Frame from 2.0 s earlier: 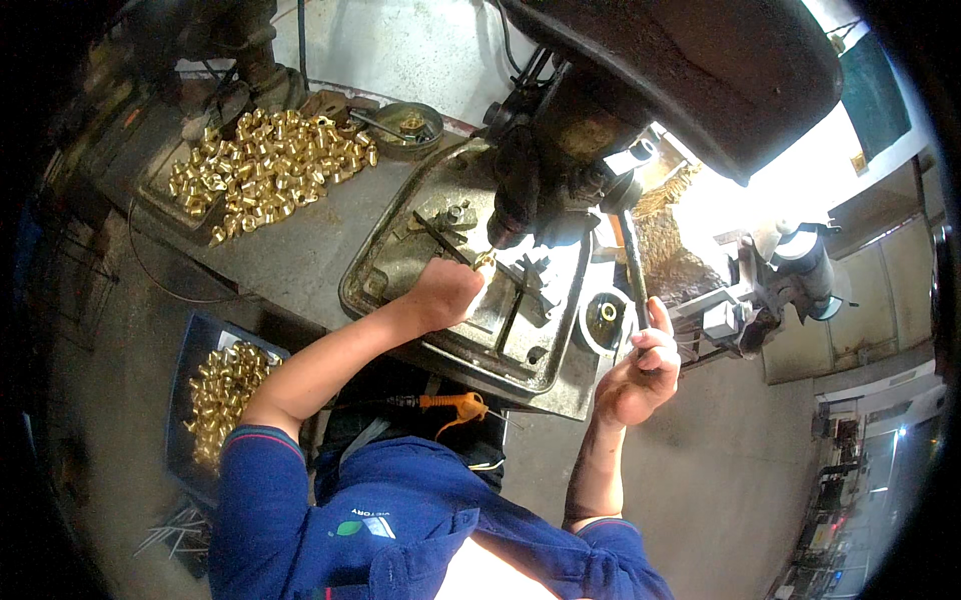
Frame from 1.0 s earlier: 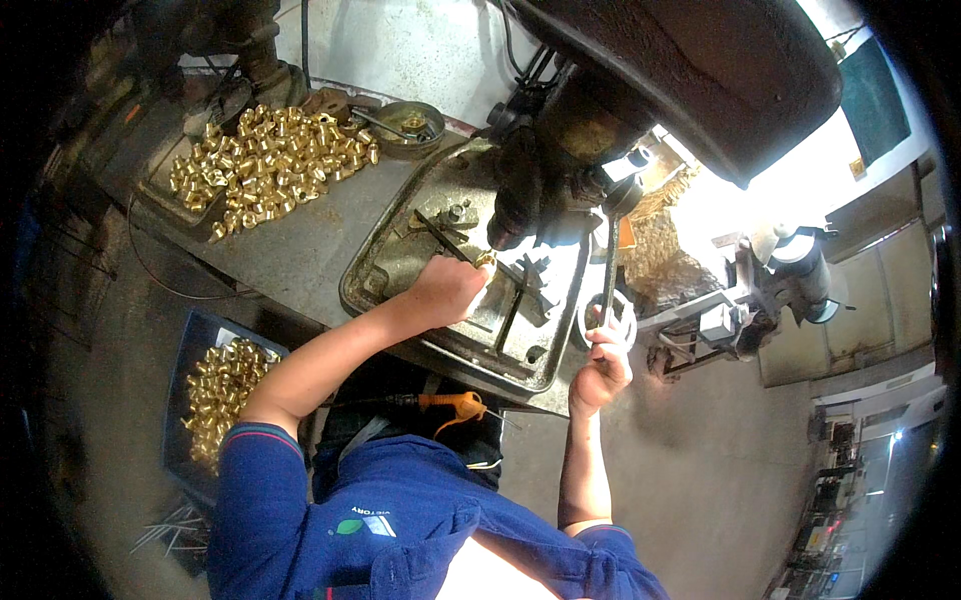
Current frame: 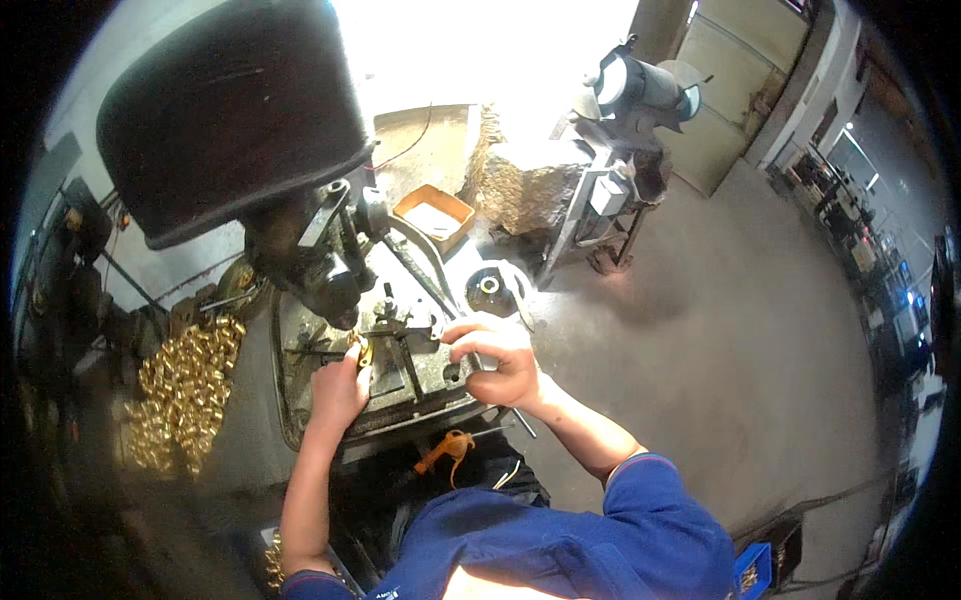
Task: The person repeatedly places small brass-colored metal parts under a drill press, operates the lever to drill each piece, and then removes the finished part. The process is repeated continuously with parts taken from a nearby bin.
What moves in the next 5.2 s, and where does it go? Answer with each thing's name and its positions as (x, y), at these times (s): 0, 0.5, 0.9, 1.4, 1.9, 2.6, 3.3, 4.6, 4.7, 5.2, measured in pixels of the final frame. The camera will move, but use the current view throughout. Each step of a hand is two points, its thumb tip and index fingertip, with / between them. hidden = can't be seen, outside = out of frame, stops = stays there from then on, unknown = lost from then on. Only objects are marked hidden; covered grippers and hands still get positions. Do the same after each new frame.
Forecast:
drill press feed lever: (435, 274) (424, 278) (423, 258) (448, 216) (440, 132) (435, 127) (457, 117) (399, 153) stops
small brass fitting: (360, 349) (360, 349) (358, 350) (365, 337) (361, 324) hidden hidden hidden hidden hidden
small brass fitting: hidden hidden hidden hidden hidden hidden (198, 453) (358, 382) (359, 377) (360, 344)
left hand: (368, 373)/(357, 346) (367, 372)/(356, 349) (364, 369)/(355, 349) (381, 356)/(371, 360) (371, 358)/(368, 353) (289, 599)/outside (200, 459)/(196, 462) (356, 388)/(357, 375) (358, 383)/(357, 368) (369, 344)/(354, 347)
right hand: (478, 374)/(461, 357) (484, 375)/(470, 341) (466, 356)/(461, 308) (450, 255)/(485, 229) (445, 81)/(460, 49) (450, 59)/(451, 41) (484, 73)/(484, 51) (446, 413)/(422, 381) (453, 408)/(431, 379) (481, 404)/(463, 377)

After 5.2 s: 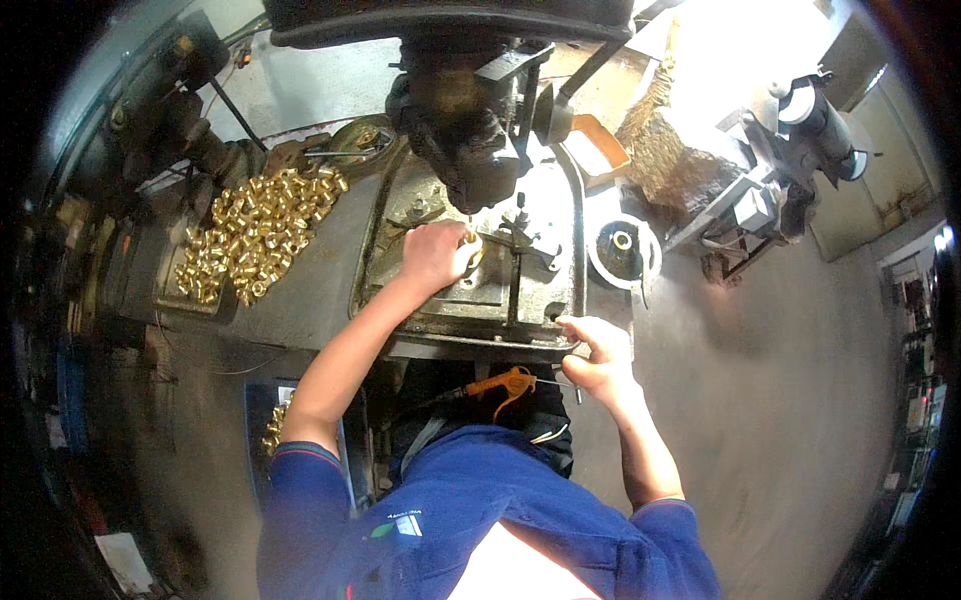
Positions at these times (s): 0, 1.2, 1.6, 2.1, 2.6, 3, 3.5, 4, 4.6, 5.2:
drill press feed lever: (595, 63) (641, 64) (633, 176) (615, 189) (612, 200) (610, 207) (605, 208) (602, 207) (606, 205) (618, 193)
left hand: (481, 246)/(463, 244) (483, 276)/(470, 271) (474, 281)/(470, 278) (480, 279)/(473, 271) (480, 275)/(475, 258) (475, 276)/(472, 264) (476, 275)/(474, 257) (474, 276)/(474, 257) (476, 273)/(479, 248) (475, 274)/(479, 250)
right hand: (570, 356)/(566, 322) (717, 33)/(702, 2) (709, 242)/(690, 253) (679, 307)/(662, 281) (630, 293)/(625, 305) (612, 293)/(612, 306) (604, 306)/(598, 299) (602, 309)/(590, 290) (617, 318)/(601, 296) (645, 315)/(639, 288)

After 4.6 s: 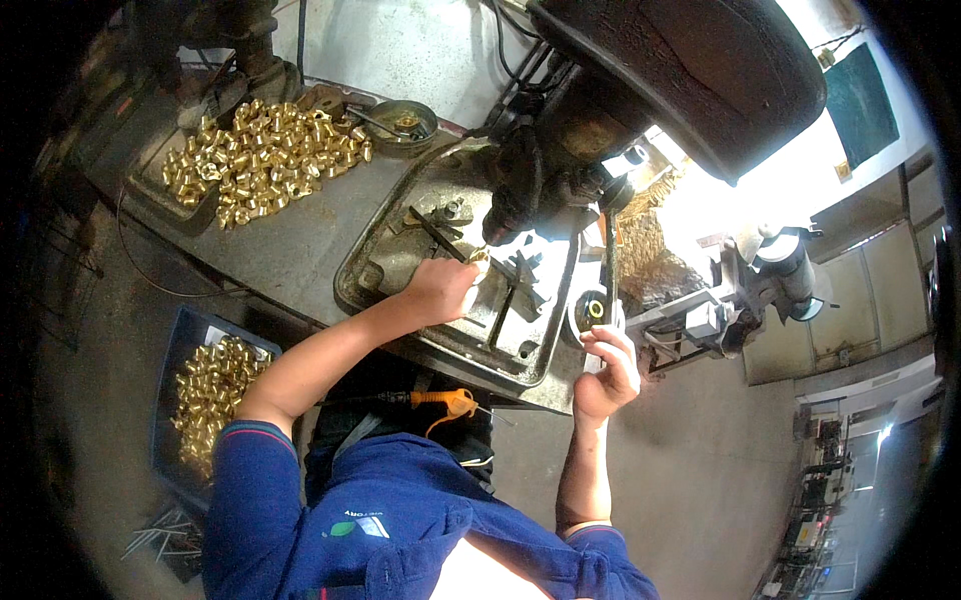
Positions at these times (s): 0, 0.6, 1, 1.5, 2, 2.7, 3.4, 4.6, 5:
drill press feed lever: (611, 274) (631, 269) (646, 260) (690, 221) (672, 171) (664, 169) (673, 164) (664, 167) (664, 167)
small brass fitting: hidden hidden hidden hidden hidden hidden (245, 208) (245, 237) (254, 248)
left hand: (468, 290)/(480, 269) (466, 291)/(477, 271) (469, 286)/(475, 272) (470, 282)/(469, 269) (473, 279)/(473, 274) (193, 401)/(187, 404) (239, 206)/(236, 202) (254, 247)/(240, 238) (258, 255)/(253, 247)
right hand: (593, 369)/(591, 346) (625, 371)/(634, 348) (629, 353)/(673, 320) (691, 259)/(726, 269) (728, 147)/(751, 130) (726, 146)/(735, 139) (725, 157)/(755, 149) (718, 248)/(732, 216) (604, 394)/(602, 364)

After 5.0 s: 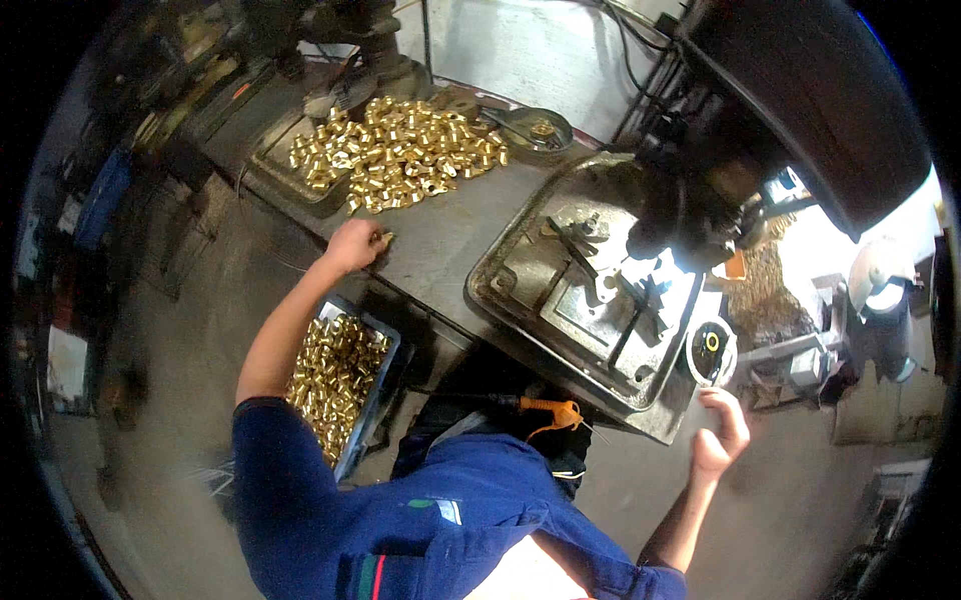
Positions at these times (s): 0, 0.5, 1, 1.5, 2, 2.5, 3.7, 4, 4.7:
drill press feed lever: (791, 206) (791, 206) (791, 206) (791, 206) (791, 206) (796, 206) (763, 313) (751, 313) (730, 311)
small brass fitting: (384, 237) (557, 349) (583, 301) (607, 275) stops
left hand: (387, 244)/(382, 236) (540, 329)/(560, 349) (586, 306)/(579, 298) (613, 288)/(597, 275) (615, 287)/(603, 271) (603, 311)/(588, 305) (592, 308)/(589, 301) (590, 306)/(589, 300) (598, 309)/(597, 297)
right hand: (705, 430)/(709, 400) (555, 402)/(577, 333) (588, 452)/(592, 411) (550, 509)/(545, 495) (700, 458)/(698, 423) (871, 218)/(864, 183) (753, 427)/(764, 390) (727, 412)/(739, 397) (701, 375)/(700, 392)

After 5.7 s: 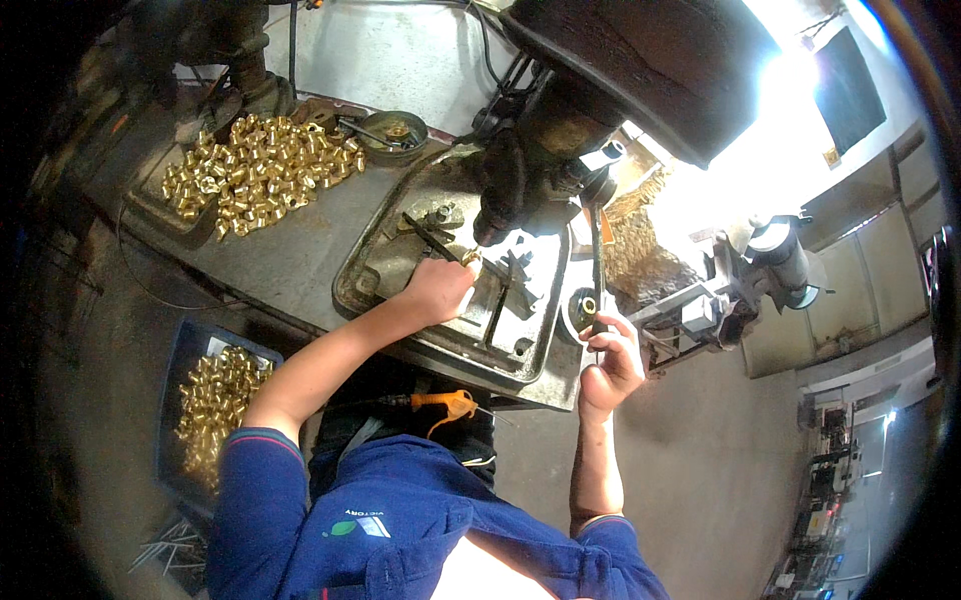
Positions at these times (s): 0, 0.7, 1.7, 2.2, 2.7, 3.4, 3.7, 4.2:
drill press feed lever: (598, 270) (621, 264) (673, 187) (646, 157) (658, 164) (662, 165) (655, 162) (635, 165)
small brass fitting: (470, 258) (470, 257) (482, 256) (447, 283) hidden hidden hidden hidden
small brass fitting: hidden hidden hidden hidden hidden (250, 223) (249, 229) (394, 322)
left hand: (463, 293)/(457, 286) (461, 295)/(459, 282) (467, 281)/(466, 275) (437, 290)/(440, 281) (187, 393)/(184, 398) (243, 241)/(245, 227) (241, 244)/(238, 236) (375, 301)/(395, 307)
right hand: (595, 363)/(594, 340) (612, 347)/(624, 337) (726, 188)/(741, 194) (706, 125)/(710, 116) (718, 139)/(722, 135) (720, 145)/(731, 135) (716, 135)/(721, 124) (450, 387)/(443, 314)

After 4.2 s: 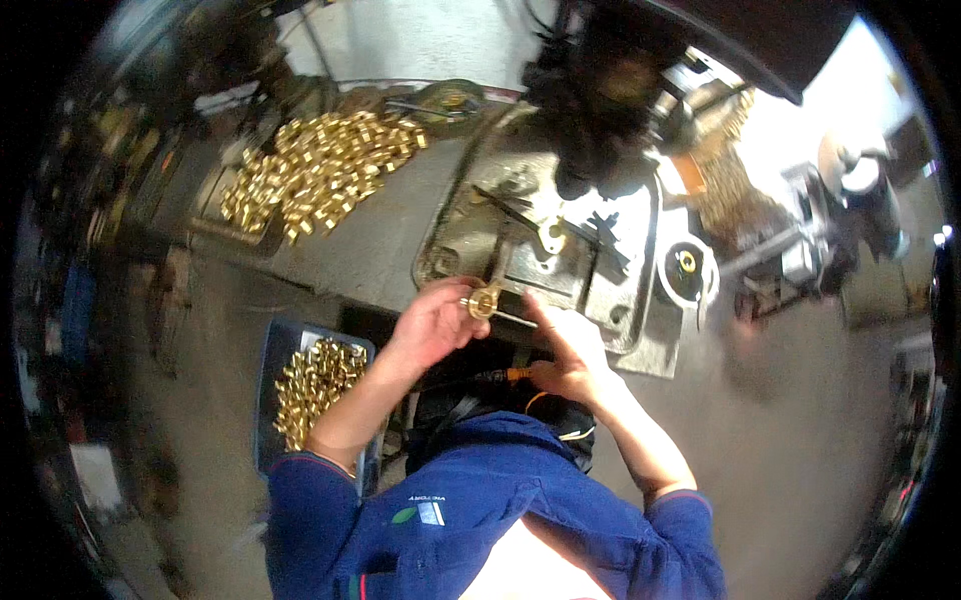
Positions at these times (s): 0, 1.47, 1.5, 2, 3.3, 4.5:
drill press feed lever: (718, 108) (718, 108) (718, 108) (734, 98) (717, 224) (683, 230)
small brass fitting: (480, 303) (558, 224) stops
left hand: (457, 284)/(480, 286) (568, 234)/(551, 226) (569, 234)/(552, 225) (568, 260)/(552, 247) stops
right hand: (543, 365)/(530, 291) (640, 358)/(632, 322) (649, 352)/(642, 315) (835, 109)/(823, 63) (736, 352)/(740, 319) (666, 316)/(667, 315)

